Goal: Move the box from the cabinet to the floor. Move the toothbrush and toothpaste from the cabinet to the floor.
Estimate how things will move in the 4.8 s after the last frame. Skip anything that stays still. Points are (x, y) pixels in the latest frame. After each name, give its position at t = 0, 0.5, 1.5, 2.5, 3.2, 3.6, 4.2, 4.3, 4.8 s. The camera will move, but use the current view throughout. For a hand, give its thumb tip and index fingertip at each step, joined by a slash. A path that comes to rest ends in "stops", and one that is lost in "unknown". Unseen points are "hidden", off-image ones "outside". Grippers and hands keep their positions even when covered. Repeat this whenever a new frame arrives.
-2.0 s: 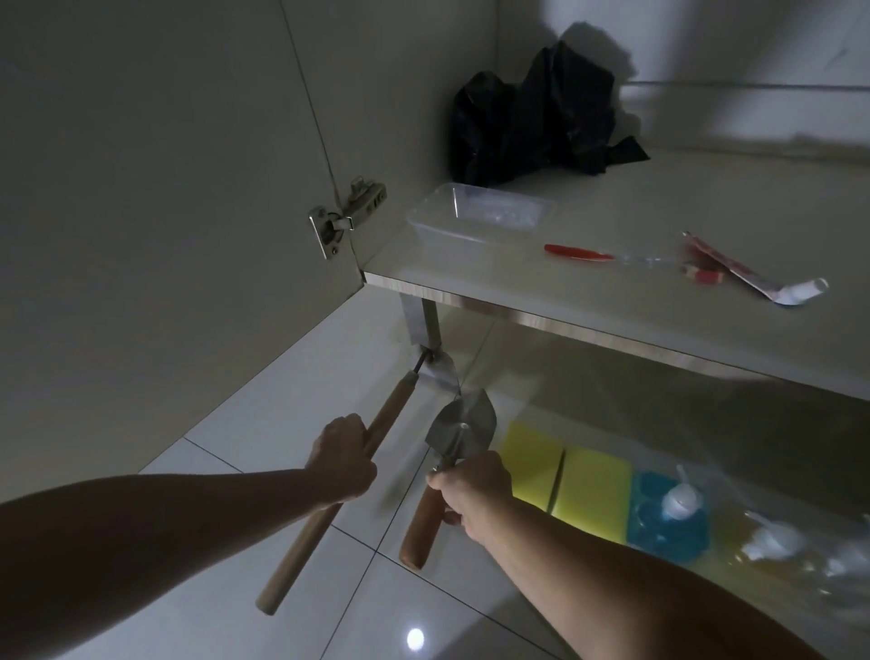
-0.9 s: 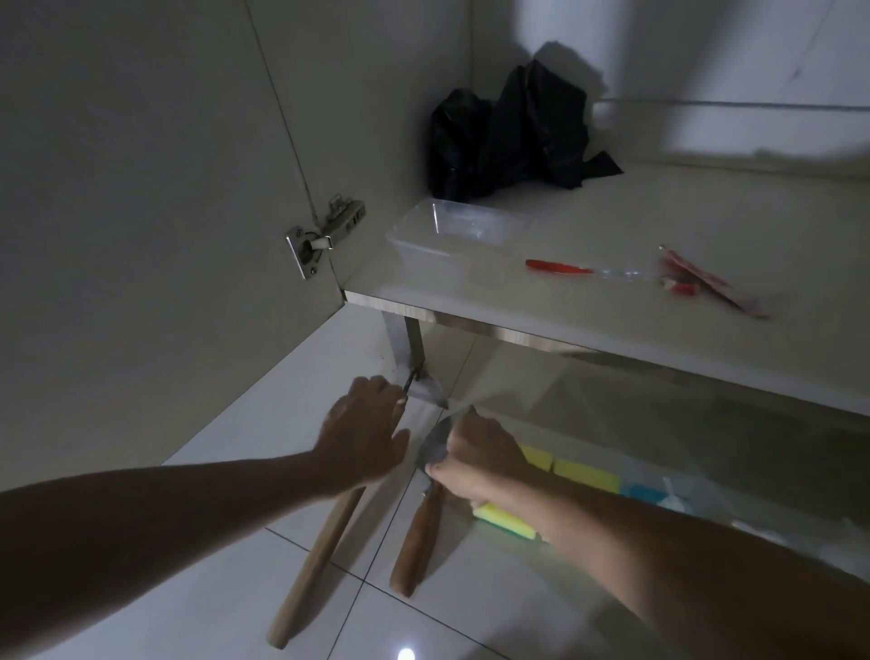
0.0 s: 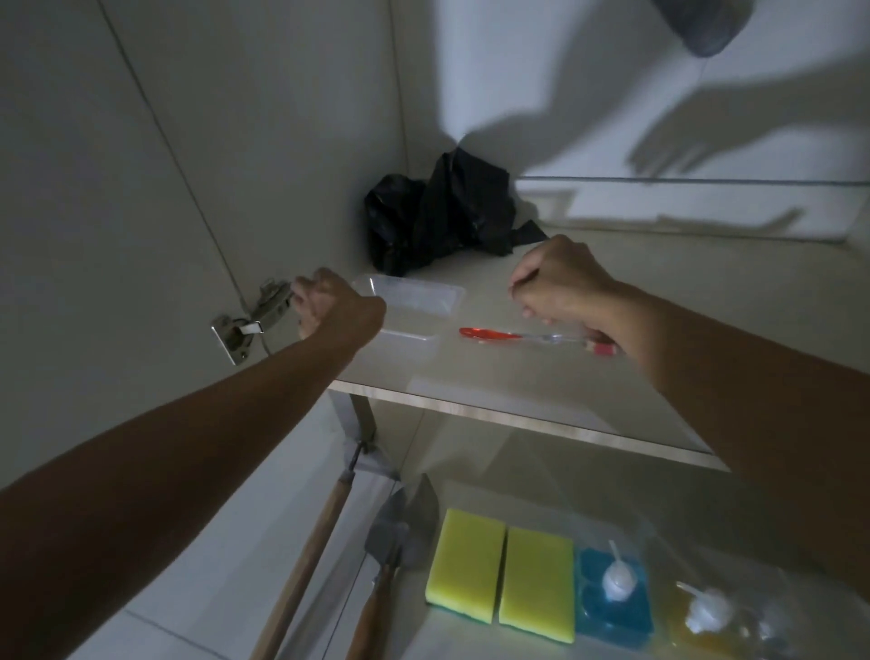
clear plastic box: (404, 310) (398, 310) (721, 641) outside stops
red toothbrush: (537, 339) (537, 339) (537, 339) (537, 339) (537, 339) (560, 339) (542, 372) (533, 416) outside
red and white toothpaste tube: (632, 345) (632, 345) (632, 345) (632, 345) (632, 345) (641, 340) (684, 367) (667, 412) outside
left hand: (365, 305)/(331, 283) (382, 332)/(376, 332) (636, 608)/(623, 617) outside (564, 342)/(560, 320) (549, 335)/(551, 332) (548, 368)/(542, 360) (537, 411)/(536, 402) outside
right hand: (521, 290)/(508, 296) (458, 287)/(448, 291) outside outside (672, 371)/(686, 352) (665, 360)/(686, 367) (742, 354)/(751, 347) (726, 377)/(729, 368) outside/(576, 658)

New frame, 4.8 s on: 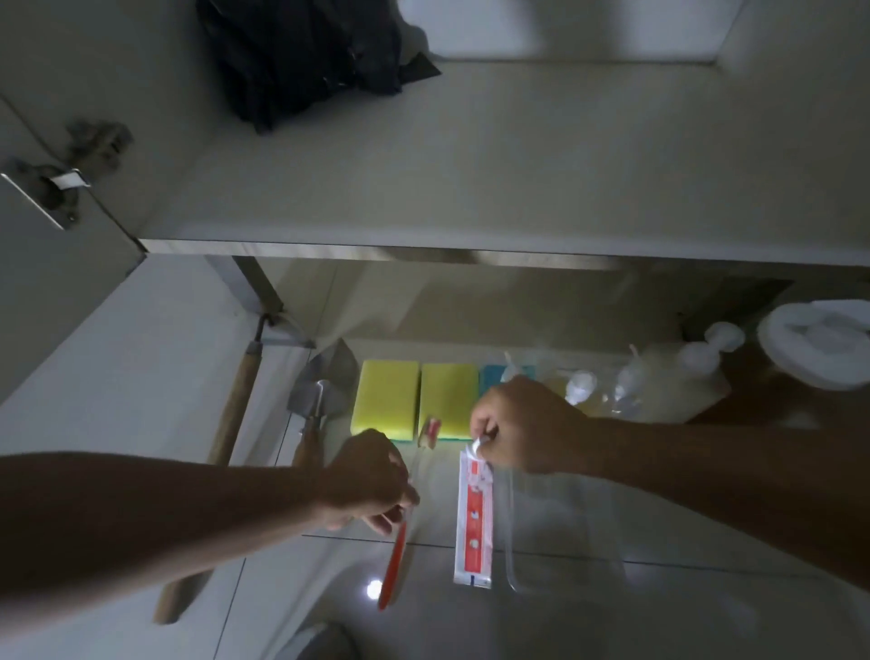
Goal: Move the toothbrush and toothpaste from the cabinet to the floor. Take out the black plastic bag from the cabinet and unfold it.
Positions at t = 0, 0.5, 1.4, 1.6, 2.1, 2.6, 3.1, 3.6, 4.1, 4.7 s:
red toothbrush: (409, 510) (440, 528) (426, 499) stops
red and white toothpaste tube: (474, 517) (467, 511) (466, 490) stops
black plastic bag: (306, 52) (306, 52) (306, 52) (306, 52) (306, 52) (306, 30) (287, 47) (287, 89) (170, 256) outside
left hand: (412, 503)/(405, 494) (447, 521)/(435, 517) (391, 175)/(372, 185) (361, 141)/(334, 142) (295, 20)/outside (304, 99)/(288, 77) (311, 88)/(244, 40) (305, 145)/(293, 126) (208, 338)/(184, 309) outside
right hand: (484, 442)/(477, 442) (484, 434)/(486, 439) (418, 158)/(418, 150) (407, 127)/(406, 117) (388, 72)/(408, 67) (291, 2)/outside (300, 74)/(306, 62) (324, 119)/(316, 108) (252, 290)/(239, 241) outside

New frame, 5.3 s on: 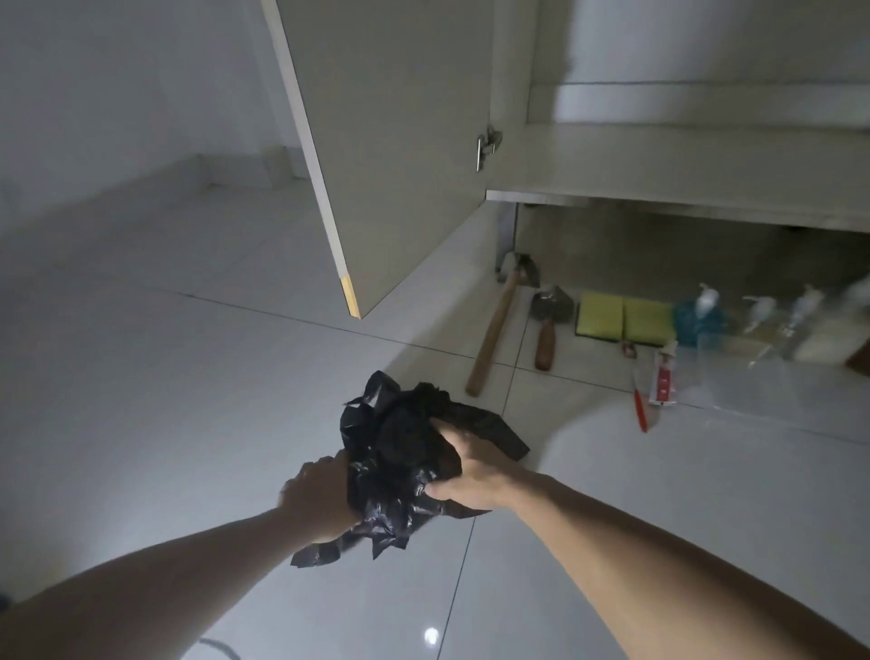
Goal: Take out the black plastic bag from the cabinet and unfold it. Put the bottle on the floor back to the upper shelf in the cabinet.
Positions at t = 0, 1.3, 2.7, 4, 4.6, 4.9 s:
black plastic bag: (401, 460) (574, 430) hidden hidden hidden hidden
left hand: (367, 517)/(348, 474) (766, 321)/(731, 303) outside outside (860, 154)/(834, 124) (866, 151)/(835, 123)
right hand: (426, 488)/(429, 415) outside outside outside outside outside

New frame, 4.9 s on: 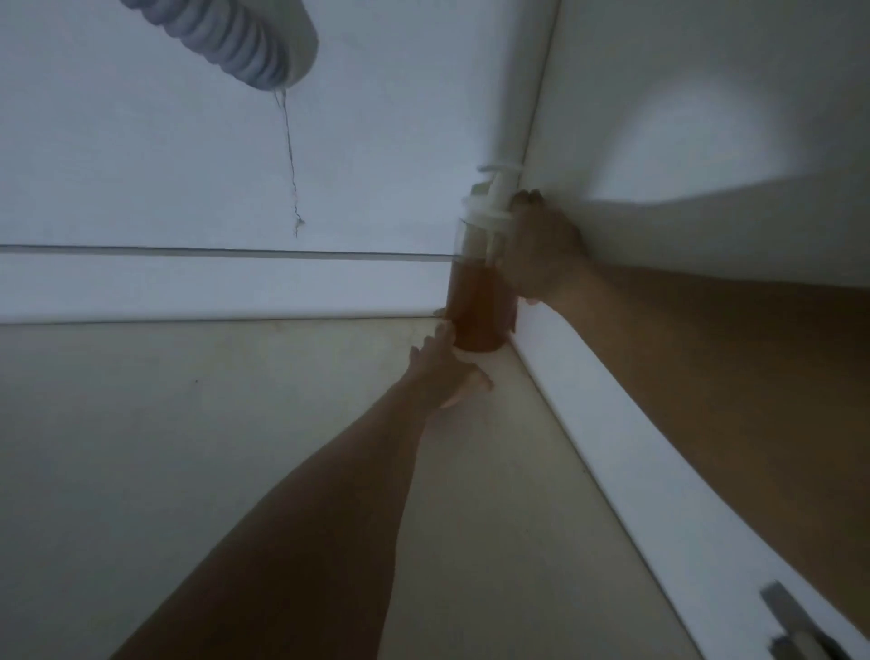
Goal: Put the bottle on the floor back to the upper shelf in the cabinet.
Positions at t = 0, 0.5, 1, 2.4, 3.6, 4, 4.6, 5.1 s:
milky white pump bottle: outside outside outside outside (548, 423) (536, 398) (507, 328) (506, 310)
small clear pump bottle: outside outside outside hidden (484, 564) (480, 484) (517, 405) (514, 368)
left hand: (491, 383)/(447, 319) (433, 557)/(419, 490) unknown
right hand: (505, 235)/(519, 203) (537, 394)/(534, 364) unknown

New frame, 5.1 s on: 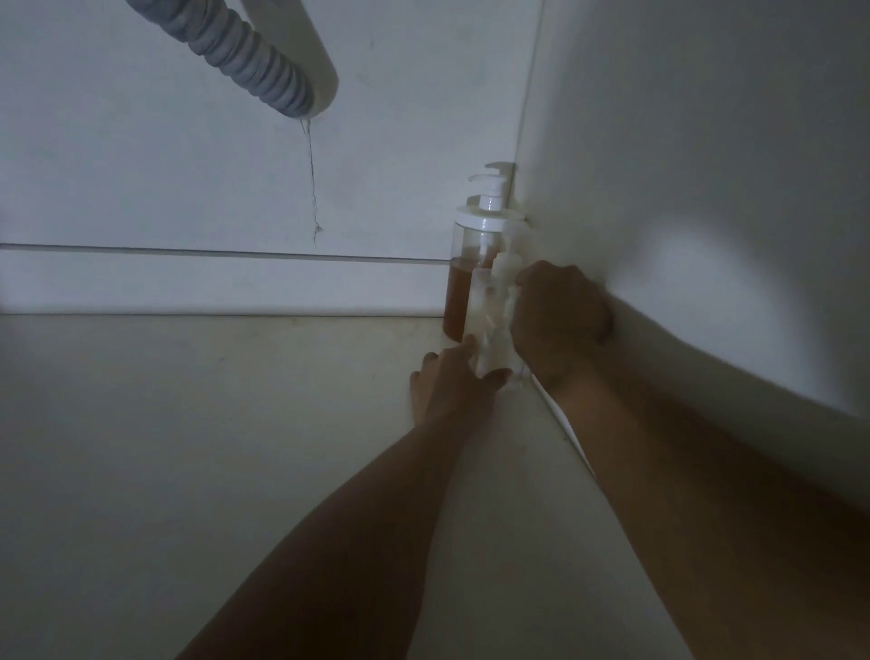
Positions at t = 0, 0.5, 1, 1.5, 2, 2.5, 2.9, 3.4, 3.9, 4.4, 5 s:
small clear pump bottle: (498, 347) (517, 339) stops
yellow pump bottle: outside outside outside outside outside outside outside (521, 480) (518, 408) (516, 375) (516, 375)
blue pump bottle: outside outside outside outside outside outside outside (430, 550) (507, 507) (543, 483) (537, 425)
left hand: (507, 363)/(480, 336) (505, 398)/(461, 360) (423, 568)/(399, 509) outside outside outside outside (436, 651)/(430, 454) (546, 577)/(504, 489) (534, 548)/(510, 442) (544, 480)/(506, 392)
right hand: (537, 290)/(525, 282) (550, 307)/(533, 294) (501, 567)/(496, 498) outside outside outside outside (569, 557)/(560, 460) (614, 471)/(586, 432) (629, 468)/(617, 443) (596, 406)/(588, 397)

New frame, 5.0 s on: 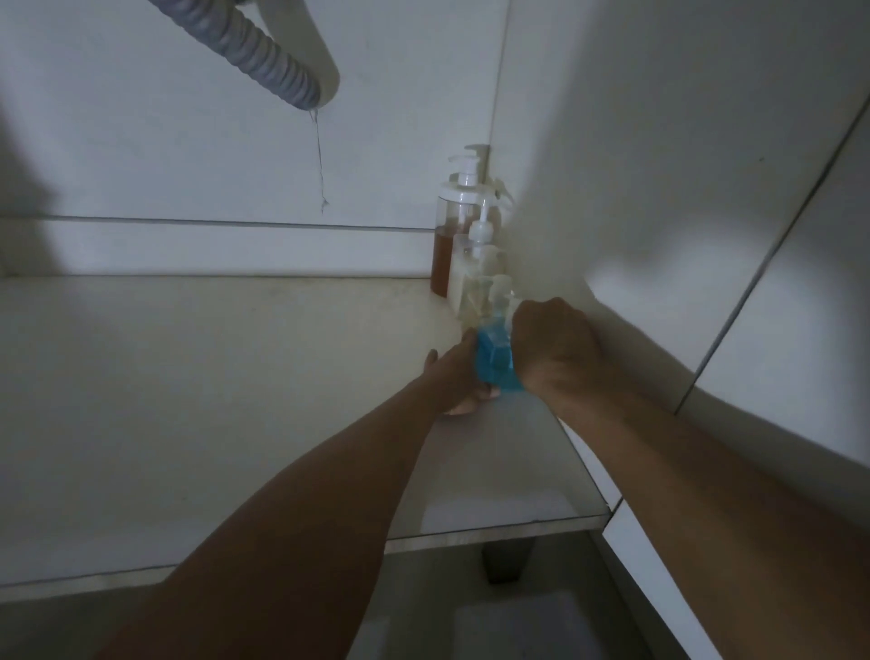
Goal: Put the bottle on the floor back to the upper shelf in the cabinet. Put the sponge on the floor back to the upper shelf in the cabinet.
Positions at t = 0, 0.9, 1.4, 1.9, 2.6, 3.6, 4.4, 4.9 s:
blue pump bottle: (499, 354) (515, 348) stops
yellow and green sponge: outside outside outside outside outside (321, 375) (354, 288) (358, 276)
yellow and green sponge: outside outside outside outside outside (401, 370) (403, 290) (406, 279)
left hand: (500, 389)/(475, 329) (262, 591)/(265, 540) outside outside outside/(23, 591) (340, 396)/(344, 368) (364, 313)/(367, 284) (371, 294)/(367, 276)
right hand: (528, 325)/(527, 322) (318, 618)/(309, 575) outside outside outside/(58, 628) (417, 389)/(396, 379) (408, 311)/(403, 292) (402, 307)/(402, 279)

